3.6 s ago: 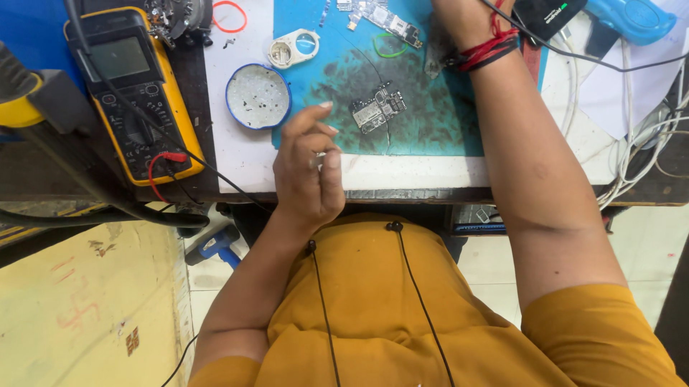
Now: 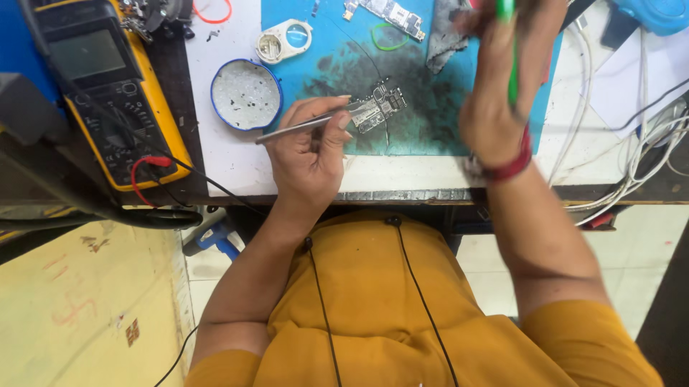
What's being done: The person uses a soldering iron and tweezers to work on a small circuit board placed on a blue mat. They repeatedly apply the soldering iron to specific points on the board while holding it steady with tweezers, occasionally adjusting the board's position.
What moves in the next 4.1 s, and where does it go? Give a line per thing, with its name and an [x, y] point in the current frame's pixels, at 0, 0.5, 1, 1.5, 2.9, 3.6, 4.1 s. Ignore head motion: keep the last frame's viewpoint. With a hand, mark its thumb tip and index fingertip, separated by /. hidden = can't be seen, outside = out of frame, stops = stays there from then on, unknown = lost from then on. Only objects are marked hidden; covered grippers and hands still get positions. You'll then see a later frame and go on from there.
green-handled soldering iron: hidden [427, 150] [434, 175] [433, 174] [451, 148] [434, 168] [434, 167]
metal tweezers: [310, 124] [306, 124] [316, 132] [321, 133] [323, 124] [331, 132] [332, 133]
left hand: [345, 114]/[345, 99] [342, 112]/[344, 108] [351, 121]/[349, 119] [354, 121]/[352, 121] [357, 117]/[358, 110] [361, 119]/[362, 113] [362, 120]/[361, 116]

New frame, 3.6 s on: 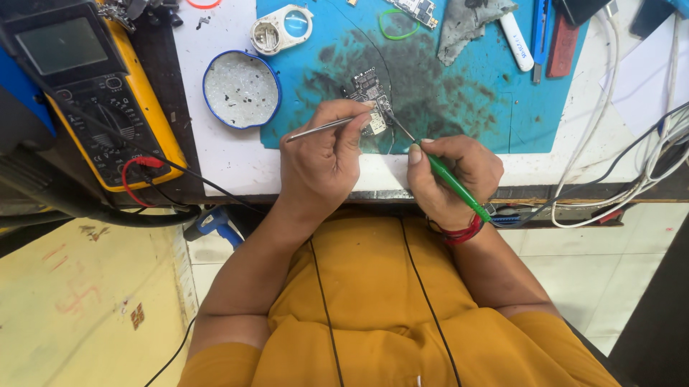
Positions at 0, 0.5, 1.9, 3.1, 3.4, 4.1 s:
green-handled soldering iron: [439, 169] [439, 167] [494, 220] [458, 162] [455, 159] [453, 159]
metal tweezers: [328, 126] [329, 126] [323, 64] stops
small circuit board with silver shield: [372, 102] [373, 103] [373, 117] [371, 122] stops
left hand: [361, 115]/[362, 109] [362, 116]/[361, 112] [370, 239]/[374, 221] [387, 152]/[360, 98] [387, 152]/[362, 103] [385, 153]/[365, 104]
right hand: [416, 146]/[432, 148] [417, 146]/[433, 147] [448, 212]/[473, 201] [433, 142]/[444, 136] [430, 142]/[441, 142] [429, 145]/[438, 141]

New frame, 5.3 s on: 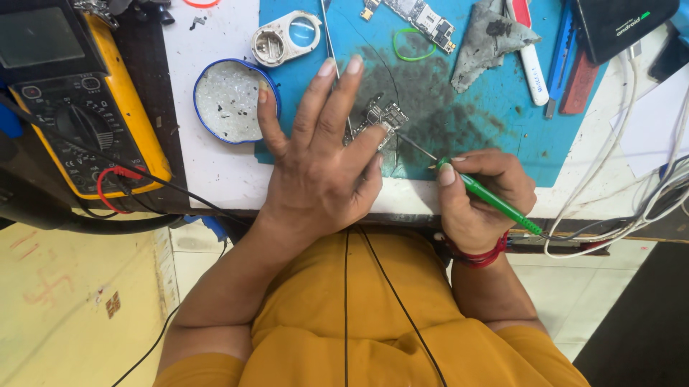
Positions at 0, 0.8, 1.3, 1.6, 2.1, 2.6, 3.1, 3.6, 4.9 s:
left hand: [374, 155]/[379, 133] [368, 154]/[373, 143] stops

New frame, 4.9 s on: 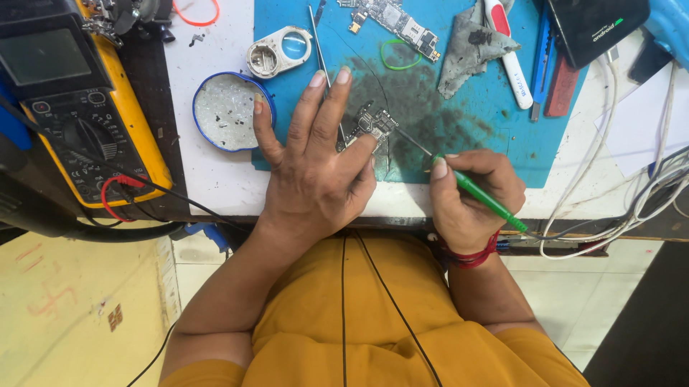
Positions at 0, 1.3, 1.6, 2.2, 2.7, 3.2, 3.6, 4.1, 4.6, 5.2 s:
green-handled soldering iron: [462, 181] [446, 192] [447, 192] [446, 192] [446, 192] [448, 193] [447, 192] [447, 191] [451, 195] [435, 203]
right hand: [442, 160]/[454, 161] [424, 176]/[441, 172] [425, 176]/[442, 172] [424, 174]/[440, 172] [424, 175]/[440, 172] [426, 176]/[445, 172] [426, 175]/[444, 171] [426, 174]/[442, 172] [429, 173]/[442, 173] [413, 178]/[425, 177]

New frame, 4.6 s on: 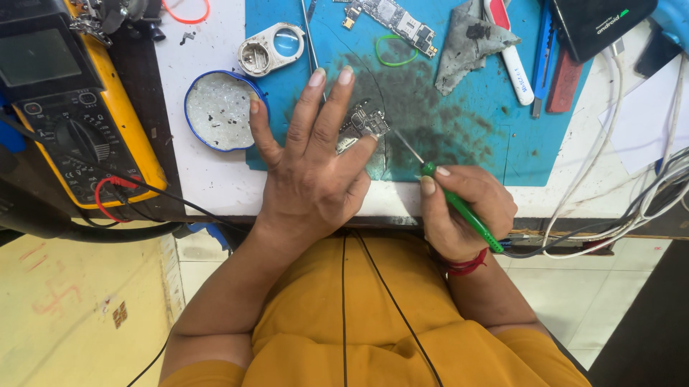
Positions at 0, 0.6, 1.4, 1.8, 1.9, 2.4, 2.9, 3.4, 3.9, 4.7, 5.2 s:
green-handled soldering iron: [449, 196] [433, 203] [432, 203] [433, 201] [432, 203] [435, 202] [435, 200] [455, 192] [478, 180] [478, 176] [465, 175]
small circuit board with silver shield: [363, 125] [363, 124] [362, 123] [362, 123] [363, 123] [362, 123] [362, 123] [366, 125] [388, 140] [374, 140] [370, 146]
left hand: [358, 157]/[365, 147] [352, 157]/[363, 146] [355, 158]/[363, 145] [356, 158]/[364, 147] [356, 157]/[364, 147] [357, 157]/[364, 146] [356, 159]/[364, 146] [356, 158]/[349, 114] [378, 193]/[382, 120] [397, 179]/[361, 138] [382, 171]/[360, 116]
right hand: [428, 173]/[440, 173] [411, 178]/[422, 178] [413, 179]/[423, 178] [413, 178]/[425, 177] [412, 180]/[424, 178] [416, 178]/[428, 178] [415, 177]/[424, 177] [436, 173]/[451, 168] [460, 168]/[478, 152] [464, 167]/[478, 150] [442, 153]/[452, 149]

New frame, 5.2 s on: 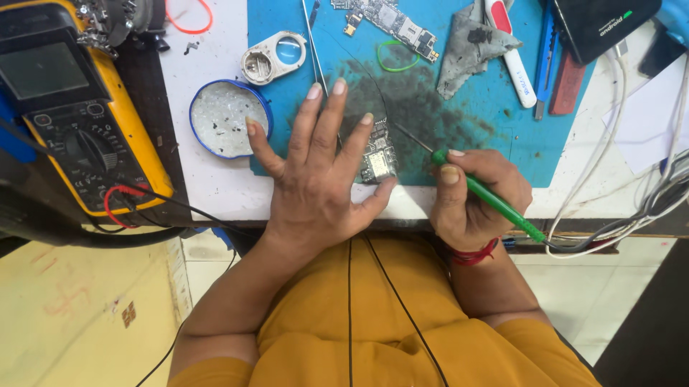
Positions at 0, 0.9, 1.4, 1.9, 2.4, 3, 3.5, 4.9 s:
green-handled soldering iron: [472, 184] [460, 182] [460, 183] [456, 182] [458, 183] [455, 182] [456, 182] [478, 181]
right hand: [449, 161]/[459, 158] [436, 157]/[447, 155] [435, 159]/[446, 156] [432, 159]/[442, 159] [436, 160]/[447, 158] [430, 159]/[443, 157] [432, 159]/[444, 158] [458, 165]/[472, 154]

